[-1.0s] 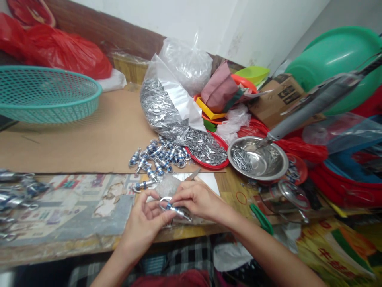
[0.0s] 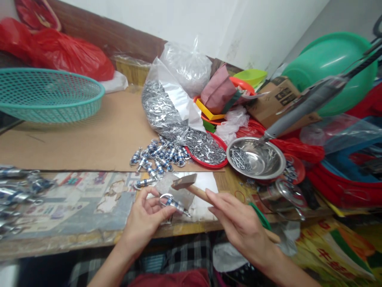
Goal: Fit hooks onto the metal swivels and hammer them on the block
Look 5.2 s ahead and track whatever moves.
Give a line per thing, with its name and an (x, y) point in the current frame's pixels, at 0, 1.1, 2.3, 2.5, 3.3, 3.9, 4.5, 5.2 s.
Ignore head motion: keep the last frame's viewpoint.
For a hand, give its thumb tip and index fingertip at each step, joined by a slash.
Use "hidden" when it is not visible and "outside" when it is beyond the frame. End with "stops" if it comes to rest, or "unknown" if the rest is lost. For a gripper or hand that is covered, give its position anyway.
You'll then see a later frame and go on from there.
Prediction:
wooden-handled hammer: (206, 196) (220, 200) stops
blue and silver metal swivel: hidden hidden (170, 202) (172, 205) (172, 211) (176, 207) (175, 206) (170, 202)
right hand: (216, 210)/(203, 192) (203, 154)/(203, 152) (180, 199)/(180, 194) (180, 202)/(183, 196) (185, 214)/(173, 208) (210, 160)/(205, 159) (193, 178)/(188, 178) (182, 207)/(172, 207)

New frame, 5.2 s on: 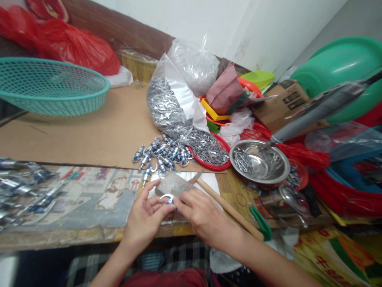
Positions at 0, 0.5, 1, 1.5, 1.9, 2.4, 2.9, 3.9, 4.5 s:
wooden-handled hammer: (224, 205) (217, 194) (208, 202) (211, 190) (226, 198) stops
blue and silver metal swivel: (171, 203) (176, 206) (176, 206) (178, 206) (182, 200) (180, 199) (172, 198) (175, 200) (176, 207)
left hand: (175, 203)/(160, 181) (174, 203)/(160, 181) (175, 203)/(158, 180) (172, 205)/(171, 203) (175, 199)/(178, 199) (173, 203)/(177, 198) (174, 201)/(175, 188) (177, 203)/(170, 185) (174, 202)/(160, 180)
right hand: (184, 208)/(174, 207) (215, 197)/(212, 191) (219, 217)/(203, 200) (209, 187)/(205, 181) (213, 158)/(208, 156) (211, 157)/(208, 158) (182, 195)/(173, 200) (182, 206)/(178, 204) (212, 162)/(205, 158)

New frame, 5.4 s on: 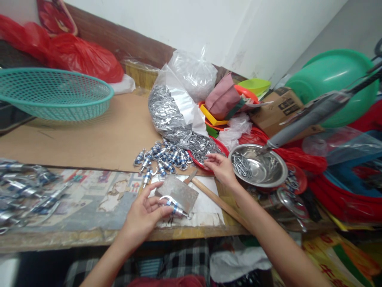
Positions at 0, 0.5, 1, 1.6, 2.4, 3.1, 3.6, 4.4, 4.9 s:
wooden-handled hammer: (220, 203) (220, 203) (220, 203) (208, 194) (201, 205) (215, 203) stops
left hand: (174, 205)/(162, 184) (174, 206)/(162, 183) (173, 207)/(163, 184) (173, 205)/(163, 184) (174, 206)/(161, 183) (174, 205)/(176, 207) (174, 206)/(173, 193) (173, 210)/(180, 206) (172, 212)/(178, 206)
right hand: (205, 163)/(202, 159) (184, 198)/(174, 191) (172, 200)/(162, 181) (209, 199)/(207, 194) (216, 221)/(201, 204) (208, 167)/(204, 166) (201, 166)/(197, 164) (181, 211)/(179, 209) (184, 206)/(182, 208)

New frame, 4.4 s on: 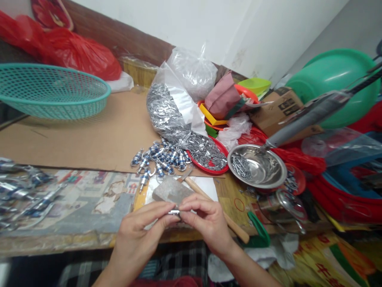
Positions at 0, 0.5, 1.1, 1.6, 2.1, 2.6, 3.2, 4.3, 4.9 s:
wooden-handled hammer: (217, 207) (217, 207) (217, 207) (217, 207) (217, 207) (217, 207) (217, 207) (204, 217) (211, 202)
left hand: (171, 214)/(178, 209) (170, 216)/(176, 209) (169, 211)/(173, 212) (170, 211)/(173, 215) (175, 212)/(162, 187) (172, 209)/(156, 184) stops
right hand: (179, 214)/(177, 212) (182, 210)/(180, 211) (188, 231)/(173, 225) (186, 225)/(170, 220) (200, 176)/(196, 175) (206, 160)/(203, 158) (169, 201)/(161, 201) (225, 234)/(213, 219) (217, 187)/(214, 181)

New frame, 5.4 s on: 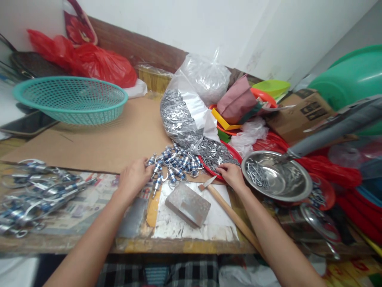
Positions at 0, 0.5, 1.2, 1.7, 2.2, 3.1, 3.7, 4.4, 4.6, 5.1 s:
wooden-handled hammer: (230, 212) (230, 212) (230, 212) (230, 212) (230, 212) (230, 212) (230, 212) (222, 201) (227, 206) (224, 228)
blue and silver metal swivel: (150, 162) (162, 178) (184, 211) (189, 219) (191, 217) (189, 222) (182, 218) (188, 220) stops
right hand: (218, 168)/(216, 168) (222, 167)/(218, 165) (189, 210)/(185, 213) (192, 228)/(188, 218) (203, 234)/(193, 228) (222, 166)/(217, 161) (192, 221)/(181, 221) (220, 208)/(212, 195) (224, 209)/(221, 201) (229, 240)/(215, 219)

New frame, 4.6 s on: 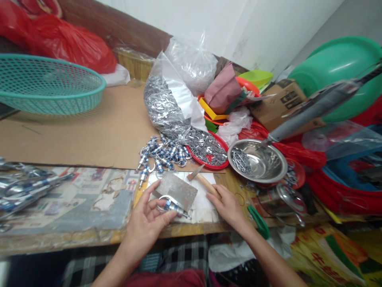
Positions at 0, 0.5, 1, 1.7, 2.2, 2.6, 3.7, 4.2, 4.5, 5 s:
wooden-handled hammer: (213, 191) (205, 208) (211, 190) (224, 203) (224, 203) (224, 203) (224, 203) (224, 203) (224, 203) (209, 189)
blue and silver metal swivel: (174, 207) (174, 207) (179, 208) (180, 211) (174, 215) (177, 218) (175, 207) stops
left hand: (176, 208)/(159, 182) (177, 208)/(159, 182) (175, 208)/(175, 207) (172, 211)/(173, 193) (174, 217)/(176, 196) (172, 211)/(176, 207) (174, 205)/(160, 186) (174, 204)/(157, 185) stops
right hand: (210, 194)/(208, 188) (213, 221)/(200, 202) (211, 185)/(207, 179) (209, 156)/(207, 156) (181, 215)/(177, 213) (188, 233)/(175, 229) (212, 159)/(205, 158) (188, 198)/(180, 201) (175, 200)/(173, 204) (202, 184)/(200, 177)

